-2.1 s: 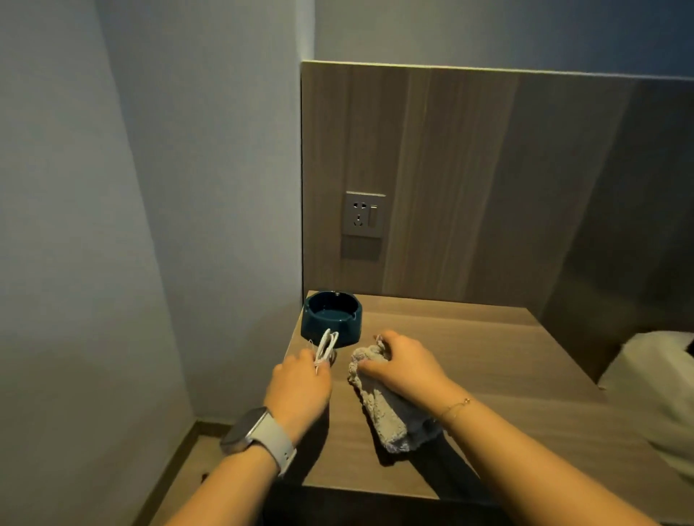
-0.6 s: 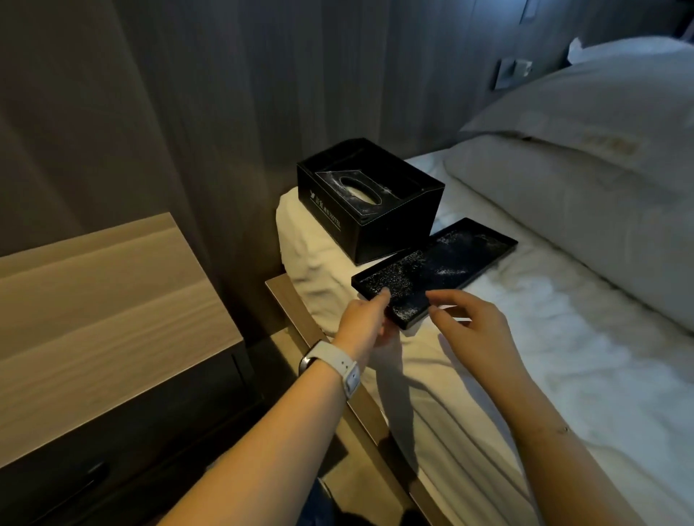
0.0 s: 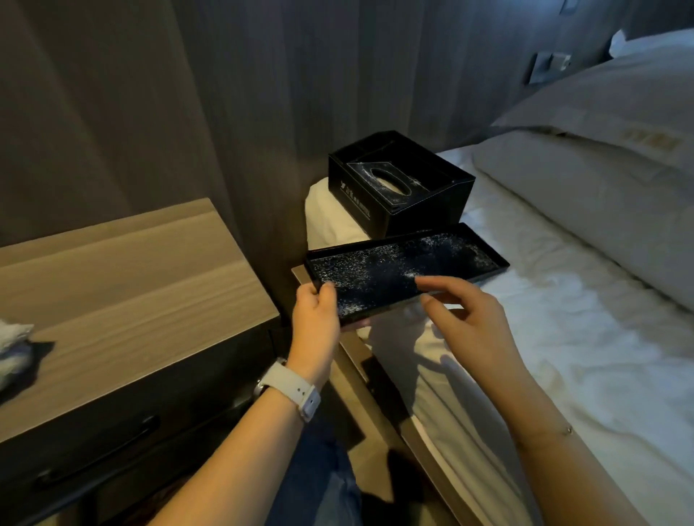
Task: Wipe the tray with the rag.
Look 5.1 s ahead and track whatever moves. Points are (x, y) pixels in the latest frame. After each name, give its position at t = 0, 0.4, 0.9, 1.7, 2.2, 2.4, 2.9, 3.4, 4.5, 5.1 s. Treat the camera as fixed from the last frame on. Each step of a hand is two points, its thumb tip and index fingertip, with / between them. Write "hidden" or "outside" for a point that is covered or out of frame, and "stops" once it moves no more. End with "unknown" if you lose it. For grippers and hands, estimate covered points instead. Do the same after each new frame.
black rectangular tray: (401, 271) (174, 338) outside outside outside outside outside outside outside outside
light grey rag: (11, 349) (11, 349) (11, 349) (20, 388) (114, 268) (134, 267) (51, 319) (22, 300) outside outside
left hand: (330, 283)/(334, 285) (78, 357)/(100, 366) outside outside outside outside outside outside outside outside
right hand: (426, 297)/(416, 277) (220, 340)/(201, 318) outside outside (68, 272)/(51, 252) (94, 267)/(107, 265) outside outside outside outside

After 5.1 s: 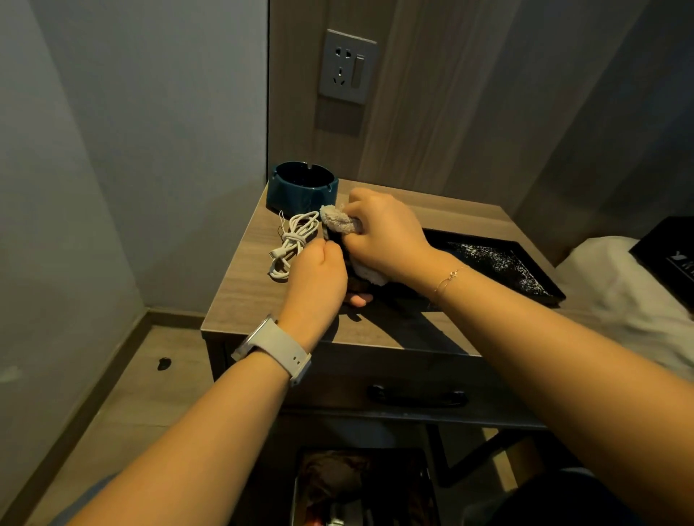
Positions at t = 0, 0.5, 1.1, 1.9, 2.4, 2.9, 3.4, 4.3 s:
black rectangular tray: (461, 260) (455, 297) (460, 311) (509, 369) (483, 350) (476, 329) (499, 340) (503, 355)
light grey rag: (349, 233) (387, 276) (368, 259) (426, 318) (413, 256) (400, 261) (389, 252) (477, 302)
left hand: (328, 244)/(347, 249) (336, 257)/(344, 259) (331, 248)/(348, 247) (355, 242)/(367, 267) (353, 242)/(366, 269) (353, 262)/(373, 260) (360, 262)/(382, 266) (364, 261)/(386, 257)
right hand: (344, 225)/(346, 234) (360, 268)/(348, 273) (351, 248)/(340, 245) (418, 325)/(405, 332) (404, 235)/(407, 242) (389, 236)/(381, 239) (393, 257)/(395, 258) (482, 304)/(479, 306)

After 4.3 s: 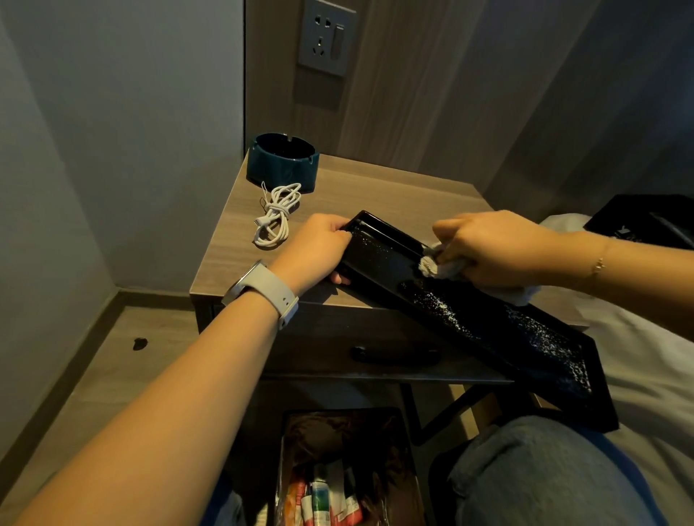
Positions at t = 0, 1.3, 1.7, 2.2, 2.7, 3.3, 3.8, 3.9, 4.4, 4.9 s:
black rectangular tray: (472, 312) (359, 356) (390, 368) (394, 373) (402, 382) (393, 397) (382, 370) (389, 374) (381, 350) (407, 356)
light grey rag: (450, 267) (435, 266) (393, 238) (370, 236) (350, 266) (402, 381) (428, 298) (398, 263) (433, 356) (422, 203)
left hand: (347, 230)/(367, 226) (276, 221)/(299, 223) (275, 224)/(294, 239) (271, 236)/(263, 211) (276, 240)/(266, 213) (272, 240)/(269, 217) (279, 239)/(276, 213) (278, 240)/(278, 215) (268, 241)/(271, 218) (272, 241)/(263, 220)
right hand: (454, 269)/(452, 271) (420, 233)/(424, 209) (321, 222)/(327, 215) (337, 208)/(340, 212) (301, 230)/(312, 244) (345, 344)/(347, 349) (388, 282)/(361, 285) (361, 234)/(346, 236) (438, 370)/(422, 370) (347, 215)/(342, 208)

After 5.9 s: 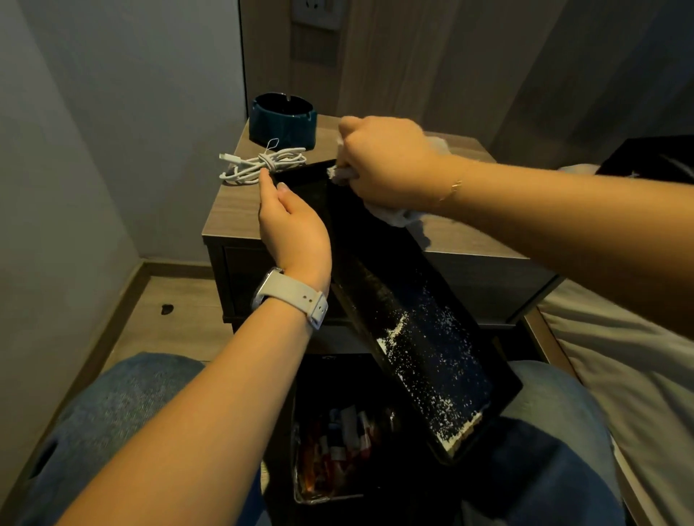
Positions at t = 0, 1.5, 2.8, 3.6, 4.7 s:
black rectangular tray: (399, 302) (379, 245) (386, 212) (385, 207) (370, 225)
light grey rag: (390, 208) (455, 231) (295, 255) (301, 248) (405, 201)
left hand: (277, 189)/(258, 171) (264, 190)/(233, 170) (257, 203)/(279, 212) (260, 209)/(276, 219) (279, 217)/(289, 228)
right hand: (339, 168)/(345, 155) (406, 215)/(442, 213) (287, 224)/(288, 211) (295, 222)/(289, 206) (412, 181)/(406, 176)

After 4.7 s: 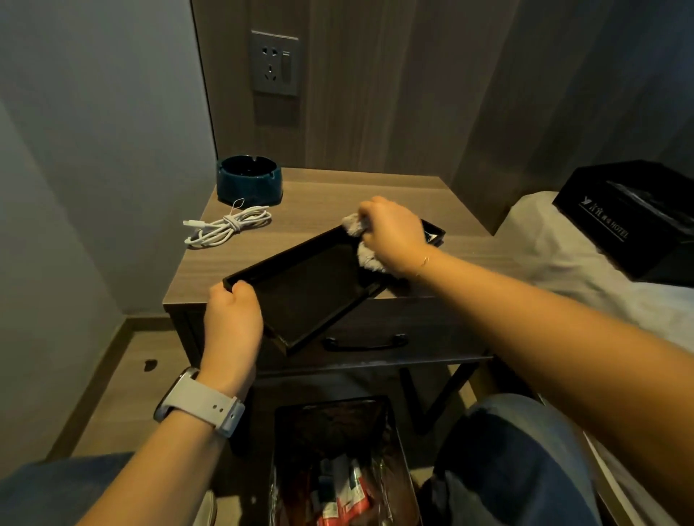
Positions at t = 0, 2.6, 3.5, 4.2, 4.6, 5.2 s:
black rectangular tray: (331, 277) outside outside outside outside outside
light grey rag: (367, 247) (472, 450) (322, 485) (340, 465) (312, 468) outside
left hand: (240, 278)/(251, 286) (332, 424)/(328, 434) (280, 443)/(283, 443) (266, 449)/(267, 402) (271, 459)/(274, 411) (274, 462)/(275, 412)
right hand: (371, 229)/(365, 224) (410, 401)/(386, 392) (292, 439)/(286, 425) (323, 421)/(319, 416) (297, 424)/(296, 414) (333, 493)/(336, 477)

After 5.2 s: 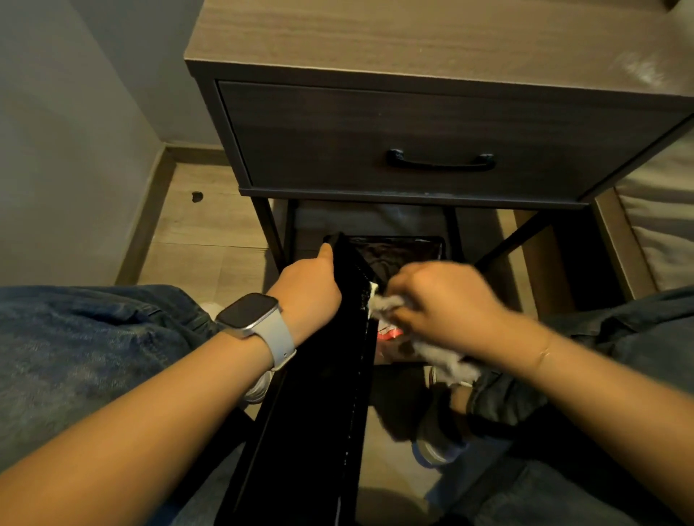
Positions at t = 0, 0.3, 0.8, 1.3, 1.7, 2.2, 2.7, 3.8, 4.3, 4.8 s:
black rectangular tray: (320, 385) (321, 384) (322, 385) (328, 394) (320, 394) (294, 355) (315, 335) (290, 376) (343, 307) (318, 290)
light grey rag: (423, 342) (391, 367) (387, 318) (391, 352) (380, 325) (416, 309) (442, 303) (384, 307) (500, 285) (449, 309)
left hand: (325, 276)/(325, 234) (337, 279)/(337, 225) (333, 288)/(332, 243) (339, 287)/(341, 242) (341, 289)/(340, 240) (355, 247)/(356, 222) (383, 262)/(410, 221) (342, 266)/(362, 223) (393, 246)/(401, 224) (381, 249)/(396, 224)
right hand: (386, 307)/(389, 295) (366, 331)/(366, 316) (377, 286)/(383, 283) (372, 313)/(378, 304) (365, 293)/(380, 277) (405, 277)/(415, 268) (435, 275)/(447, 270) (371, 285)/(382, 277) (471, 243)/(457, 235) (428, 251)/(416, 259)

